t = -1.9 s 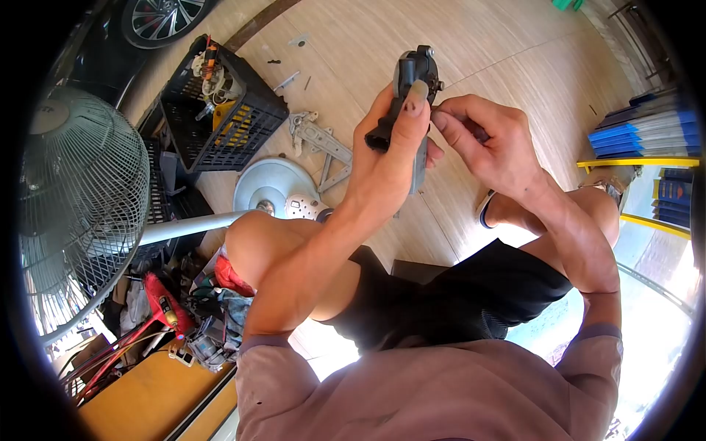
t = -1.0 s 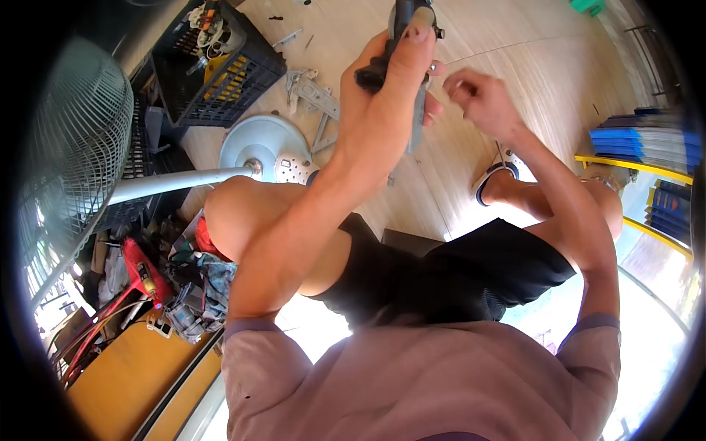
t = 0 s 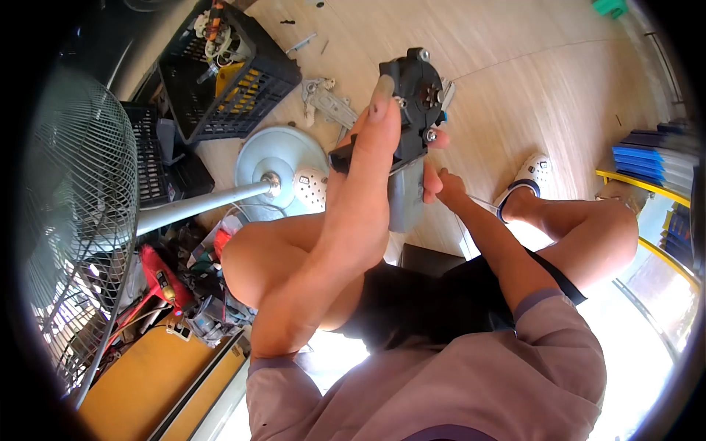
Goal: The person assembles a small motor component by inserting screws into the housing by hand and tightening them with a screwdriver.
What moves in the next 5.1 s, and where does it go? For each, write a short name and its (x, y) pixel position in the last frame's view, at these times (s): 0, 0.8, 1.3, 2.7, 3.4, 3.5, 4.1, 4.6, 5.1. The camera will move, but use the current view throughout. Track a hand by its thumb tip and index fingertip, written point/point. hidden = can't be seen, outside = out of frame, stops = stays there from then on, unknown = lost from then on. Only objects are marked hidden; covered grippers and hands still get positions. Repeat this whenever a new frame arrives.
black and grey window motor: (408, 132) (489, 173) (522, 154) (529, 154) (529, 151) stops
red-handled screwdriver: (474, 198) (608, 160) (615, 161) (614, 158) (612, 161) (613, 160) (610, 157) (608, 155) (607, 150)
small silver screw: hidden (582, 71) (573, 101) (573, 100) (571, 100) (570, 101) (566, 99) (567, 100) (568, 105)
left hand: (354, 96)/(421, 104) (457, 157)/(501, 141) (516, 140)/(526, 119) (546, 155)/(533, 119) (547, 160)/(532, 112) (545, 159)/(530, 111) (545, 165)/(529, 115) (549, 169)/(522, 106) (560, 183)/(529, 104)
right hand: (438, 181)/(438, 178) (596, 86)/(589, 73) (579, 122)/(578, 108) (580, 121)/(583, 105) (580, 122)/(582, 105) (579, 120)/(580, 102) (574, 120)/(577, 104) (576, 120)/(578, 110) (580, 113)/(569, 119)

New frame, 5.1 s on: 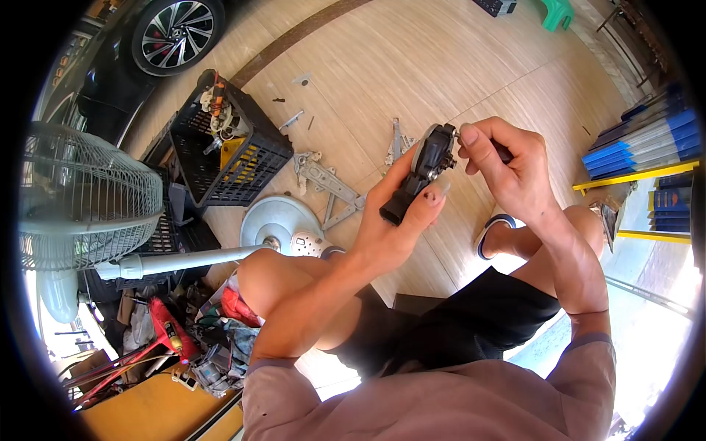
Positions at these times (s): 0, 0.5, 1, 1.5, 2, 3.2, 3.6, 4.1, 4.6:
left hand: (441, 187)/(430, 144) (437, 186)/(426, 142) (439, 185)/(429, 141) (440, 190)/(427, 142) (443, 196)/(425, 144) (446, 206)/(425, 142) stops
right hand: (465, 135)/(464, 143) (459, 147)/(461, 134) (459, 145)/(464, 132) (458, 146)/(465, 136) (461, 148)/(466, 137) (466, 149)/(471, 137) stops

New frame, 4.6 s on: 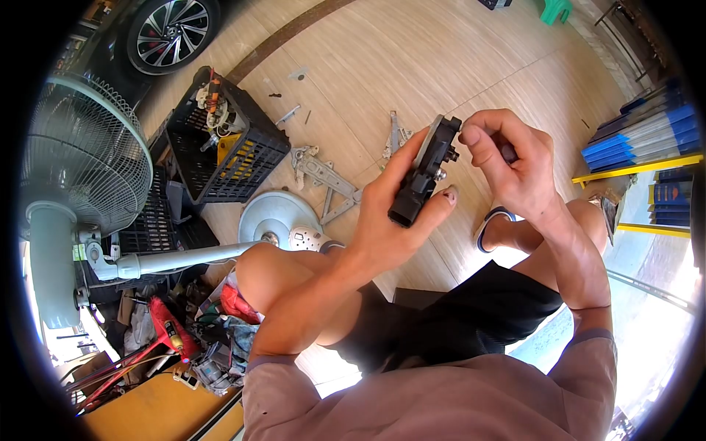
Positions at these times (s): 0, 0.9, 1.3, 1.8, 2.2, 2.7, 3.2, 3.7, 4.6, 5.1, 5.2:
red-handled screwdriver: (506, 151) (506, 152) (505, 152) (508, 152) (507, 153) (507, 153) (507, 155) (507, 154) (507, 151) (492, 182) (490, 182)
right hand: (467, 140)/(471, 124) (466, 141)/(471, 125) (467, 140)/(470, 125) (468, 139)/(473, 126) (468, 141)/(472, 125) (467, 140)/(470, 125) (466, 140)/(474, 124) (467, 138)/(472, 130) (469, 136)/(471, 133) (449, 174)/(451, 159) (449, 174)/(451, 158)

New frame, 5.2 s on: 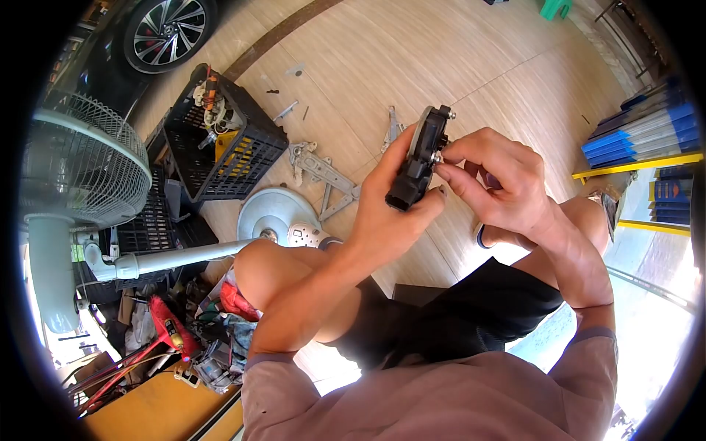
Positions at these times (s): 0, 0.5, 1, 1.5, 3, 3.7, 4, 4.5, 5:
black and grey window motor: (419, 158) (426, 162) (424, 160) (423, 161) (427, 164) (408, 156) (385, 152) (375, 163) (394, 162)
red-handled screwdriver: (490, 179) (484, 185) (483, 183) (483, 183) (477, 172) (495, 206) (480, 203) (515, 152) (496, 124)
small silver screw: (451, 115) (456, 121) (455, 119) (454, 120) (452, 123) (421, 119) (407, 118) (383, 117) (407, 114)
left hand: (436, 192)/(421, 126) (439, 193)/(423, 130) (438, 193)/(422, 130) (437, 192)/(423, 129) (439, 194)/(416, 129) (428, 179)/(423, 148) (403, 164)/(394, 142) (393, 161)/(395, 159) (399, 162)/(410, 158)
right hand: (447, 170)/(449, 154) (446, 171)/(450, 162) (445, 172)/(449, 153) (444, 173)/(449, 154) (448, 169)/(446, 172) (448, 148)/(445, 146) (448, 150)/(440, 125) (516, 83)/(505, 79) (532, 88)/(517, 66)

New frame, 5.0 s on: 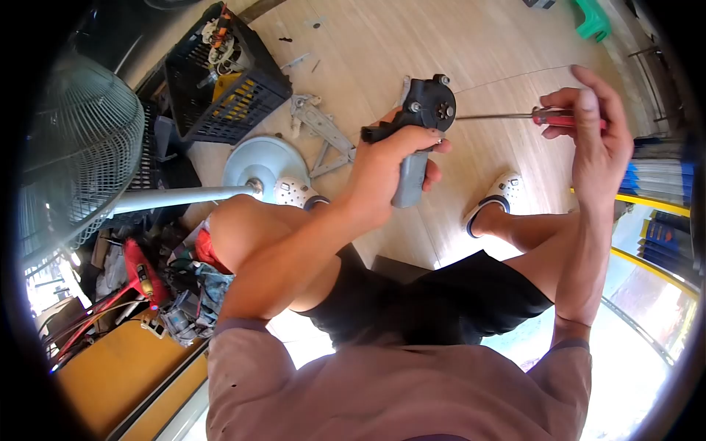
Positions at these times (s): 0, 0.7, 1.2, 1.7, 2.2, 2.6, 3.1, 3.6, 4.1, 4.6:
black and grey window motor: (419, 127) (394, 117) stops
red-handled screwdriver: (536, 116) (535, 135) (540, 132) (533, 133) (527, 125) (524, 121) (527, 118) (513, 123) (537, 122) (534, 125)
small silver screw: (445, 79) (403, 56) (407, 55) (406, 55) (405, 60) (403, 60) (407, 61) (404, 62) (408, 52) (406, 55)
left hand: (427, 127)/(436, 127) (385, 93)/(415, 103) (390, 92)/(412, 99) (394, 93)/(409, 101) (392, 97)/(410, 103) (396, 96)/(406, 105) (395, 96)/(414, 107) (395, 96)/(413, 106) (394, 86)/(417, 98) (395, 90)/(412, 101)
right hand: (583, 93)/(570, 68) (602, 150)/(611, 102) (607, 148)/(614, 106) (600, 149)/(605, 106) (588, 129)/(594, 87) (565, 131)/(591, 79) (573, 116)/(583, 84) (557, 128)/(562, 103) (591, 127)/(595, 97) (587, 130)/(592, 99)

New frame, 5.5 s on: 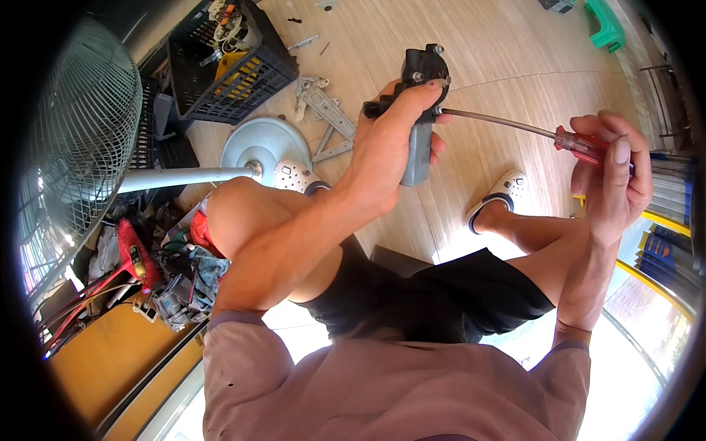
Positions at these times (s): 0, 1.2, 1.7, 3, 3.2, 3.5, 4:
red-handled screwdriver: (552, 136) (557, 134) (566, 141) (567, 136) (570, 137) (568, 136) (593, 135)
small silver screw: (439, 49) (446, 51) (446, 46) (453, 48) stops
left hand: (428, 84)/(437, 92) (438, 93)/(439, 98) (443, 103)/(436, 95) (439, 86)/(441, 93) (433, 85)/(446, 97) (434, 89)/(445, 96) (447, 126)/(439, 88)
right hand: (608, 147)/(606, 111) (601, 142)/(618, 111) (603, 150)/(612, 119) (614, 149)/(623, 110) (619, 146)/(636, 104) (610, 148)/(631, 106) (642, 166)/(657, 120)

